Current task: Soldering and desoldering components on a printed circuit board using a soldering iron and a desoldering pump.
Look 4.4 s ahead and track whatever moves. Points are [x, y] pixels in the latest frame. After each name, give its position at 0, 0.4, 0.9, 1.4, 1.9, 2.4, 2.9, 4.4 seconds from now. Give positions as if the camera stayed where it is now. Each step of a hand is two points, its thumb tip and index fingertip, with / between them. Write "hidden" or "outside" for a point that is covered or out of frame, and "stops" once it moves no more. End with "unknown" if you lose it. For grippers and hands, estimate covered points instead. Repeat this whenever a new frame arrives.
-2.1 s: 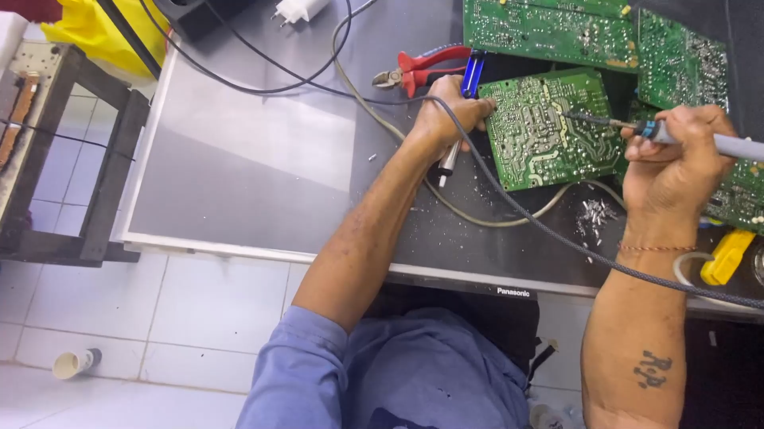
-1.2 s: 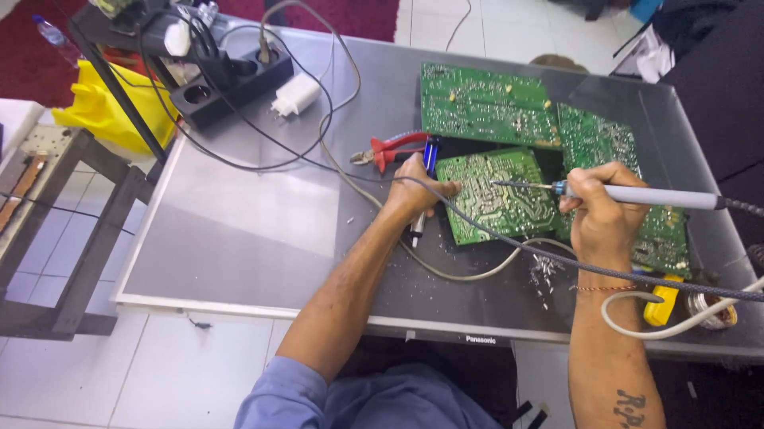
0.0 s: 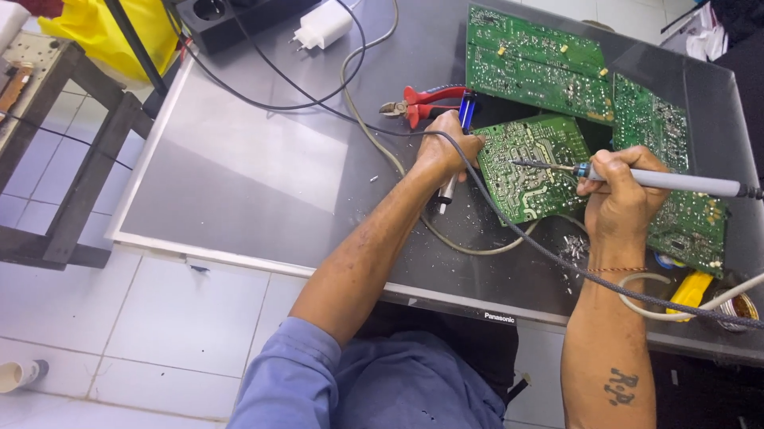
grey soldering iron: [627, 176] [633, 194] [622, 205] [611, 203] [629, 229] [647, 231] [641, 244] [715, 245]
blue and silver desoldering pump: [456, 150] [459, 151] [455, 145] [455, 150] [455, 151] [456, 152] [458, 151] [453, 125]
square green circuit board: [532, 167] [542, 172] [541, 171] [543, 168] [546, 170] [547, 169] [548, 169] [553, 114]
left hand: [476, 139]/[467, 134] [497, 141]/[462, 122] [499, 98]/[486, 135] [488, 146]/[475, 144] [490, 147]/[473, 137] [497, 147]/[473, 133] [498, 142]/[478, 138] [478, 115]/[472, 115]
right hand: [601, 158]/[600, 170] [604, 170]/[604, 182] [596, 182]/[596, 195] [585, 177]/[584, 192] [610, 201]/[607, 211] [629, 201]/[628, 217] [626, 215]/[623, 229] [709, 212]/[707, 231]

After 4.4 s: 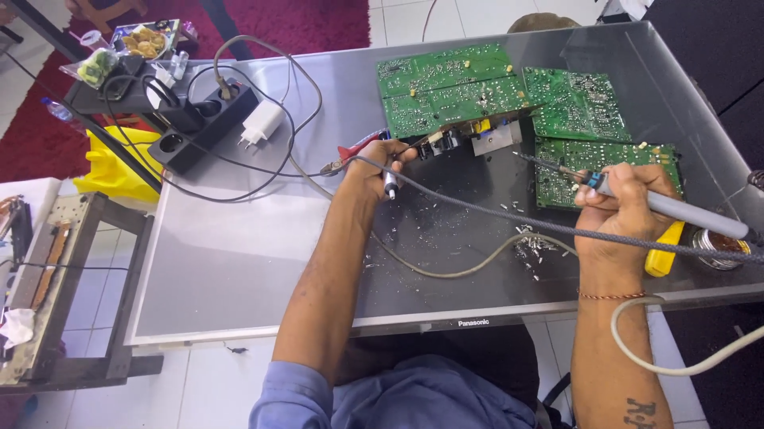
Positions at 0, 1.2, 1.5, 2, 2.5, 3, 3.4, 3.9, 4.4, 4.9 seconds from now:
grey soldering iron: [633, 197] [616, 202] [572, 204] [549, 191] [545, 185] [564, 183] [532, 170] [528, 170] [541, 175] [544, 179]
blue and silver desoldering pump: [388, 164] [403, 177] [404, 183] [407, 189] [404, 193] [395, 187] [397, 187] [393, 188] [389, 191] [336, 161]
square green circuit board: [468, 126] [482, 170] [477, 172] [471, 173] [468, 177] [465, 184] stops
left hand: [405, 149]/[401, 151] [421, 163]/[421, 151] [424, 164]/[417, 162] [424, 169]/[412, 169] [420, 179]/[410, 176] [412, 172]/[404, 167] [414, 171]/[409, 160] [403, 180]/[402, 174] [413, 169]/[397, 174] [325, 120]/[365, 122]
right hand: [614, 170]/[621, 187] [595, 183]/[599, 197] [544, 184]/[546, 195] [522, 175]/[529, 187] [519, 173]/[525, 180] [540, 170]/[542, 177] [499, 162]/[504, 166] [504, 161]/[508, 165] [515, 168]/[520, 171] [515, 166]/[519, 168]

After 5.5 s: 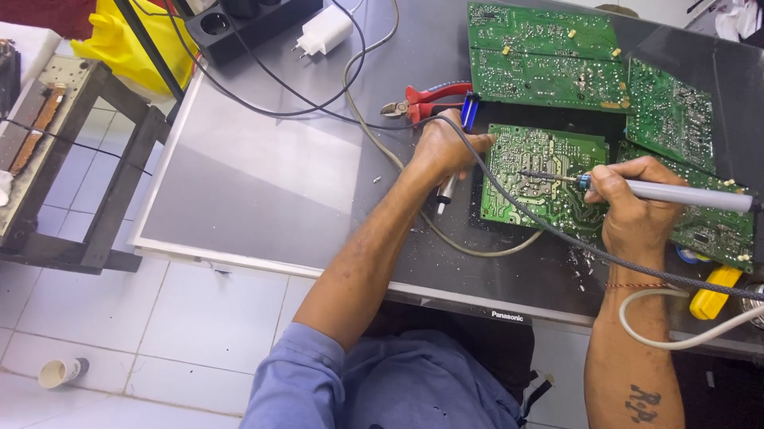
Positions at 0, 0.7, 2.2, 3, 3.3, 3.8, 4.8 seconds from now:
left hand: [491, 138]/[471, 141] [494, 153]/[482, 149] [496, 152]/[485, 147] [496, 152]/[485, 150] [497, 152]/[485, 144] [496, 152]/[485, 146] [497, 149]/[486, 137]

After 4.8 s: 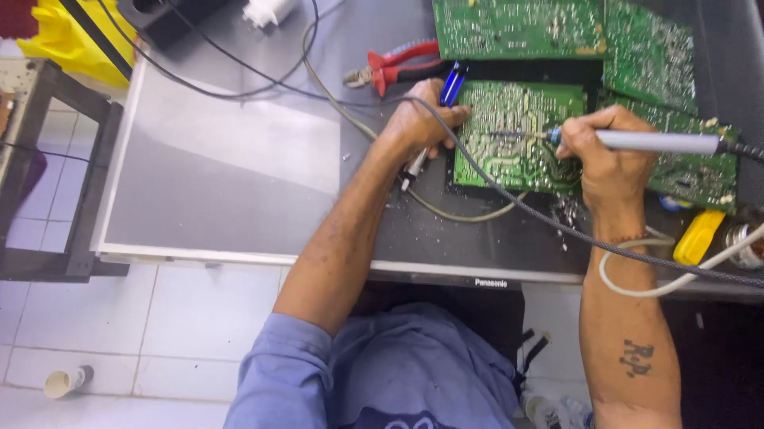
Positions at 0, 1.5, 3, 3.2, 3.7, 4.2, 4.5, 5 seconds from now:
grey soldering iron: [603, 139] [602, 140] [603, 140] [603, 140] [621, 139] [605, 143] stops
blue and silver desoldering pump: [434, 124] [481, 38] [457, 61] [458, 61] [447, 62] [417, 48] [423, 54] [428, 58]
left hand: [467, 111]/[456, 100] outside [488, 47]/[457, 41] [487, 48]/[458, 43] [469, 41]/[444, 48] [424, 19]/[410, 19] [435, 23]/[417, 26] [442, 28]/[424, 34]
right hand: [569, 120]/[570, 131] [569, 124]/[565, 132] [569, 123]/[571, 131] [570, 122]/[570, 132] [588, 120]/[591, 130] [572, 122]/[573, 130] stops

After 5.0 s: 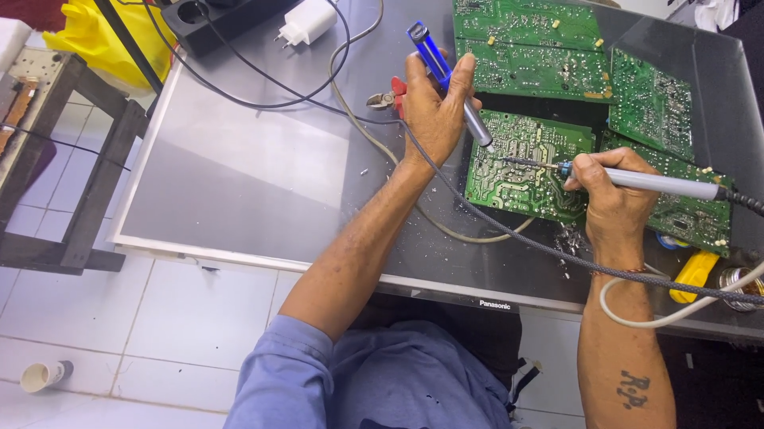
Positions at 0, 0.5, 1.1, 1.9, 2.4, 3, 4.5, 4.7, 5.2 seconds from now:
grey soldering iron: [609, 176] [608, 175] [607, 176] [608, 176] [608, 175] [609, 176] [627, 93] [640, 90] [624, 68]
blue and silver desoldering pump: [452, 87] [457, 89] [456, 88] [459, 87] [453, 83] [460, 75] [545, 118] [560, 117] [552, 101]
left hand: [468, 62]/[450, 65] [471, 65]/[453, 65] [470, 64]/[452, 64] [473, 67]/[452, 61] [458, 55]/[458, 50] [461, 34]/[481, 6] [563, 139]/[572, 113] [548, 139]/[555, 139] [536, 121]/[553, 119]
right hand: [578, 155]/[582, 164] [580, 155]/[583, 165] [577, 155]/[580, 164] [577, 155]/[580, 165] [578, 155]/[580, 165] [577, 157]/[575, 164] [602, 68]/[593, 43] [615, 63]/[615, 36] [601, 44]/[570, 32]

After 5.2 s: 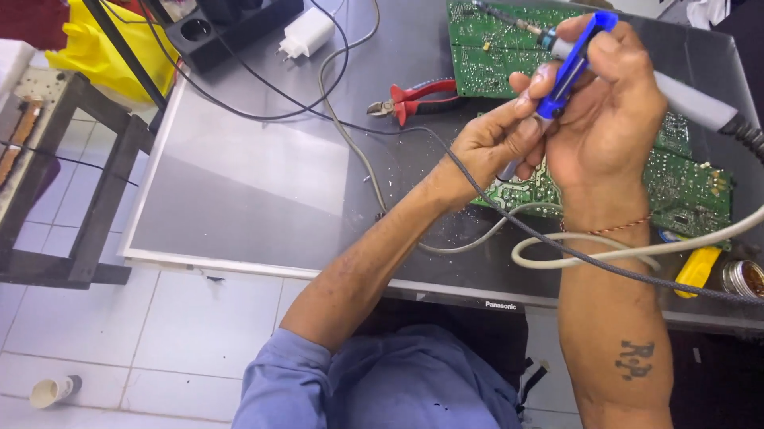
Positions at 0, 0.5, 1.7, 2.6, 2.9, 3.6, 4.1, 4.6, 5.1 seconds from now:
grey soldering iron: [621, 72] [606, 79] [563, 161] [544, 195] [531, 197] [657, 159] [635, 170] [629, 173] [623, 173]
blue and silver desoldering pump: [552, 105] [544, 103] [456, 56] [424, 38] [421, 43] [490, 87] [436, 48] [470, 83] [472, 88]
left hand: [536, 125]/[552, 121] [535, 122]/[553, 116] [445, 57]/[480, 54] [406, 33]/[441, 27] [405, 36]/[438, 29] [497, 61]/[504, 73] [423, 11]/[444, 30] [482, 72]/[477, 78] [485, 77]/[478, 83]
right hand: [597, 50]/[566, 38] [552, 96]/[572, 33] [507, 150]/[545, 120] [506, 186]/[518, 160] [494, 184]/[506, 161] [634, 142]/[636, 147] [604, 156]/[606, 157] [600, 157]/[598, 158] [595, 158]/[593, 160]

